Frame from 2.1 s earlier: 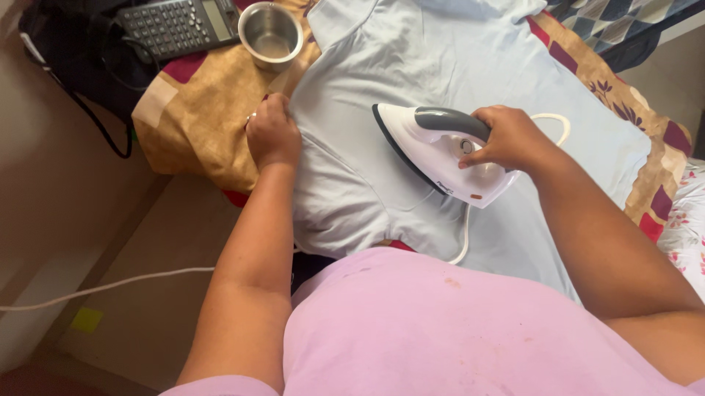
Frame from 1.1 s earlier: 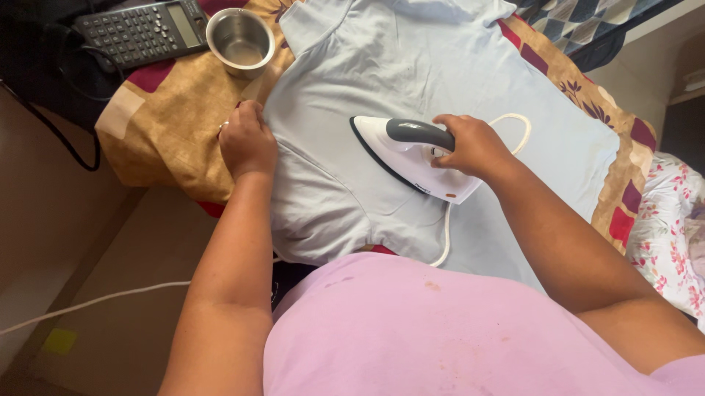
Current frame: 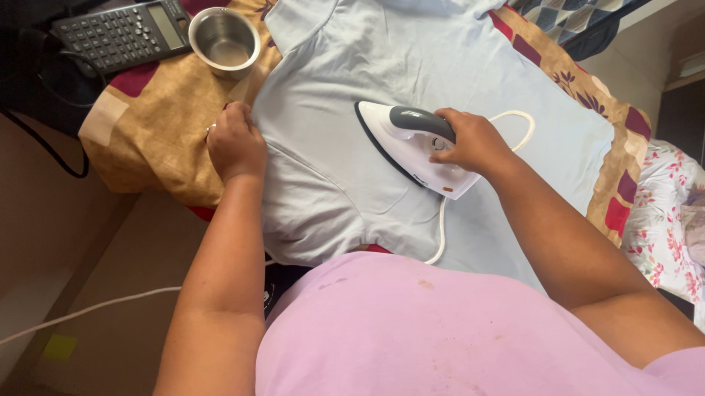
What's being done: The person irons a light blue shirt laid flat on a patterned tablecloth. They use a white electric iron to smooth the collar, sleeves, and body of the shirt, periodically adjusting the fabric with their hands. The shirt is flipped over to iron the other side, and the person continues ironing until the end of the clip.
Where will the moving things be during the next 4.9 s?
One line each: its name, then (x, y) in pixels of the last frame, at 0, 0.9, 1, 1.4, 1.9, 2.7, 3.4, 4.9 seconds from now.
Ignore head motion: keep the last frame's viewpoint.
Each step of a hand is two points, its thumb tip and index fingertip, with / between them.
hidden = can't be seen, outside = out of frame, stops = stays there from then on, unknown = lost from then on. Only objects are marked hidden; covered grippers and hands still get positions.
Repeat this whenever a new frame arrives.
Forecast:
white electric iron with grey handle: (419, 144) (416, 144) (416, 145) (417, 146) (418, 146) (381, 184) (433, 190) (658, 231)
light blue collared shirt: (446, 88) (440, 88) (440, 90) (442, 90) (442, 88) (432, 113) (384, 108) (384, 108)
left hand: (247, 114)/(245, 111) (245, 115)/(244, 114) (246, 115)/(245, 113) (247, 117)/(245, 114) (246, 119)/(245, 114) (259, 125)/(245, 116) (69, 141)/(14, 143) (368, 204)/(379, 178)
right hand: (434, 162)/(434, 119) (434, 160)/(434, 123) (433, 160)/(433, 122) (428, 155)/(439, 124) (432, 158)/(436, 126) (386, 177)/(405, 161) (433, 180)/(452, 183) (649, 240)/(641, 247)

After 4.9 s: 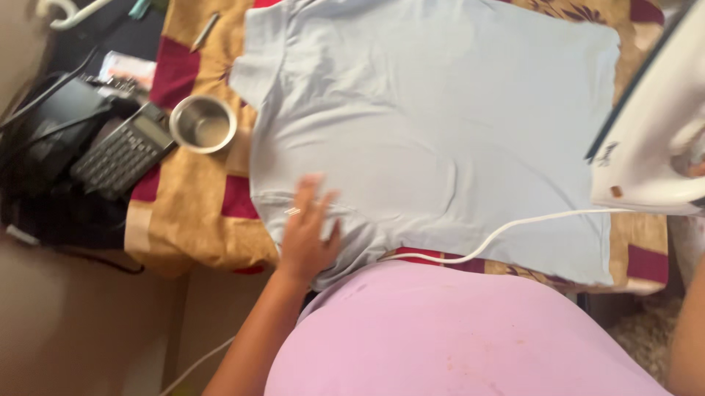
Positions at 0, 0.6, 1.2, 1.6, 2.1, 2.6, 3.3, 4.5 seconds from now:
white electric iron with grey handle: (659, 121) outside (441, 167) (424, 209) (432, 216) (408, 219) (430, 220) (510, 250)
light blue collared shirt: (430, 121) (418, 136) (419, 121) (422, 132) (422, 132) (418, 131) (415, 132) (432, 141)
left hand: (334, 220)/(332, 193) (464, 212)/(450, 176) (370, 219)/(365, 213) (312, 202)/(292, 192) (312, 156)/(286, 136) (281, 199)/(254, 187) (285, 216)/(261, 201) (389, 251)/(372, 254)
right hand: (649, 137)/(648, 144) outside (442, 167)/(456, 151) (418, 207)/(427, 192) (435, 222)/(453, 210) (405, 225)/(423, 210) (428, 227)/(445, 214) (510, 246)/(529, 248)

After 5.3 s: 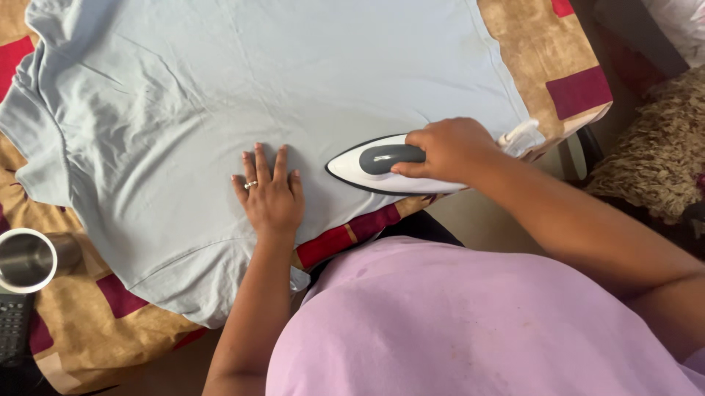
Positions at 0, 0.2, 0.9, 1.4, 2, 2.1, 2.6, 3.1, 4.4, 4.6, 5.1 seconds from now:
white electric iron with grey handle: (399, 164) (411, 156) (479, 148) (405, 124) (409, 103) (408, 89) (431, 85) (460, 105) (544, 21) (434, 47) (389, 49)
left hand: (293, 173)/(281, 147) (294, 172)/(279, 147) (298, 174)/(277, 149) (296, 133)/(275, 106) (276, 115)/(251, 88) (266, 108)/(238, 81) (266, 108)/(239, 82) (263, 109)/(235, 82) (389, 66)/(369, 25) (303, 95)/(273, 74) (237, 100)/(203, 84)
right hand: (399, 173)/(419, 154) (409, 163)/(431, 148) (473, 128)/(496, 128) (399, 112)/(429, 108) (402, 90)/(430, 84) (401, 72)/(430, 73) (429, 66)/(456, 76) (459, 73)/(485, 89) (562, 10)/(575, 31) (441, 46)/(462, 38) (378, 49)/(396, 32)

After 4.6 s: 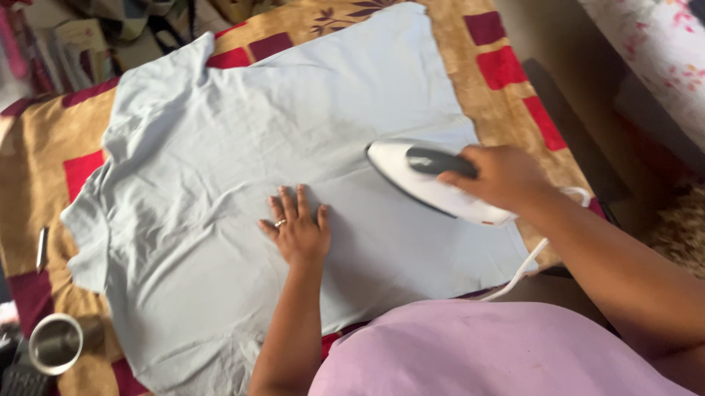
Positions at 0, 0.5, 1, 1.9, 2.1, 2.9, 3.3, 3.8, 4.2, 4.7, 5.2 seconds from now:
white electric iron with grey handle: (438, 179) (398, 176) (377, 189) (321, 186) (308, 181) (269, 201) (252, 209) (196, 253) (195, 263) (159, 271) (156, 275)
light blue collared shirt: (303, 187) (303, 187) (303, 187) (303, 187) (303, 187) (311, 212) (321, 211) (312, 176) (323, 178) (322, 177) (320, 170)
left hand: (323, 205)/(299, 185) (265, 208)/(239, 193) (259, 210)/(234, 194) (215, 221)/(195, 198) (190, 229)/(177, 220) (130, 221)/(82, 218) (131, 213)/(74, 219) (133, 217)/(81, 223) (140, 231)/(78, 215) (98, 260)/(80, 241) (90, 260)/(68, 246)
right hand: (443, 181)/(466, 171) (388, 178)/(406, 161) (371, 195)/(387, 175) (309, 189)/(326, 167) (302, 190)/(315, 166) (263, 210)/(282, 185) (252, 216)/(271, 192) (187, 267)/(215, 238) (194, 281)/(220, 253) (154, 293)/(174, 261) (145, 306)/(170, 270)

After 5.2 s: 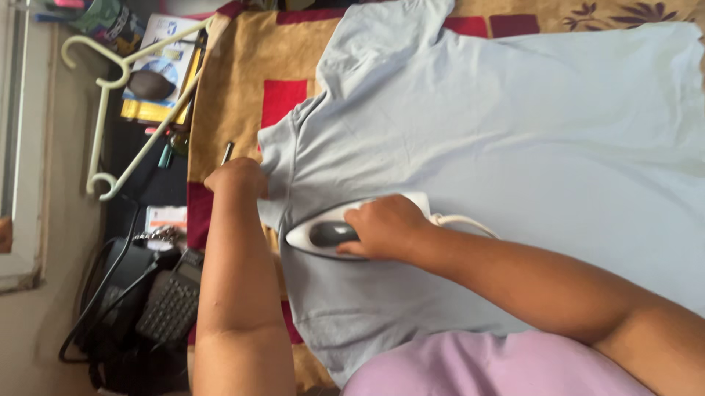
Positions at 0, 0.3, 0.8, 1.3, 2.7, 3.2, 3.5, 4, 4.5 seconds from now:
white electric iron with grey handle: (352, 229) (398, 178) (370, 134) (365, 129) (397, 116) (396, 88) (406, 106) (424, 86) (454, 100)
light blue collared shirt: (485, 176) (479, 213) (477, 204) (474, 207) (477, 187) (465, 184) (459, 190) (461, 183) (473, 191)
left hand: (270, 195)/(253, 176) (309, 138)/(275, 122) (304, 121)/(291, 120) (293, 110)/(286, 120) (309, 85)/(295, 99) (343, 28)/(334, 31) (342, 29)/(335, 35) (343, 22)/(337, 23) (331, 24)/(322, 25)
right hand: (339, 254)/(363, 228) (397, 198)/(425, 174) (363, 135)/(391, 120) (353, 125)/(377, 113) (385, 113)/(409, 104) (385, 86)/(411, 79) (399, 106)/(424, 99) (415, 86)/(441, 74) (451, 106)/(479, 92)

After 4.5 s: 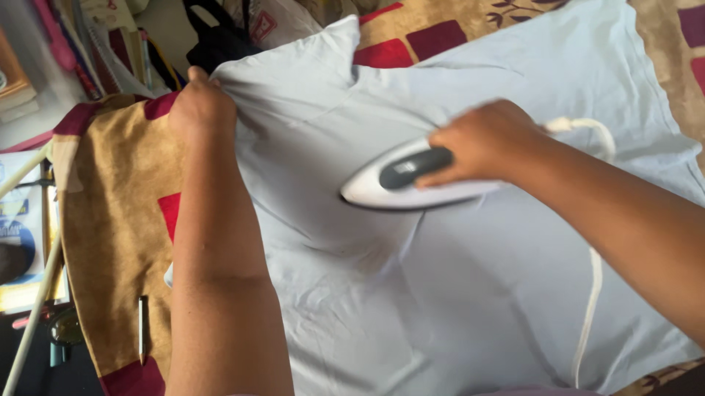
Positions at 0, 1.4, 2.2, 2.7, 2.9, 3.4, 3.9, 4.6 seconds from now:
white electric iron with grey handle: (424, 176) (474, 120) (593, 154) (596, 132) (603, 130) (652, 128) (634, 131) (600, 113)
light blue collared shirt: (452, 236) (437, 229) (437, 229) (437, 229) (437, 229) (370, 217) (397, 241) (431, 237)
left hand: (214, 82)/(202, 85) (394, 215)/(372, 182) (467, 184)/(428, 149) (462, 184)/(426, 147) (455, 187)/(424, 152) (538, 39)/(517, 27) (618, 12)/(608, 19) (439, 71)/(425, 71)
right hand: (424, 189)/(450, 157) (460, 109)/(487, 96) (581, 138)/(619, 133) (587, 124)/(618, 120) (587, 121)/(615, 115) (631, 137)/(657, 121) (616, 156)/(640, 155) (585, 121)/(608, 100)

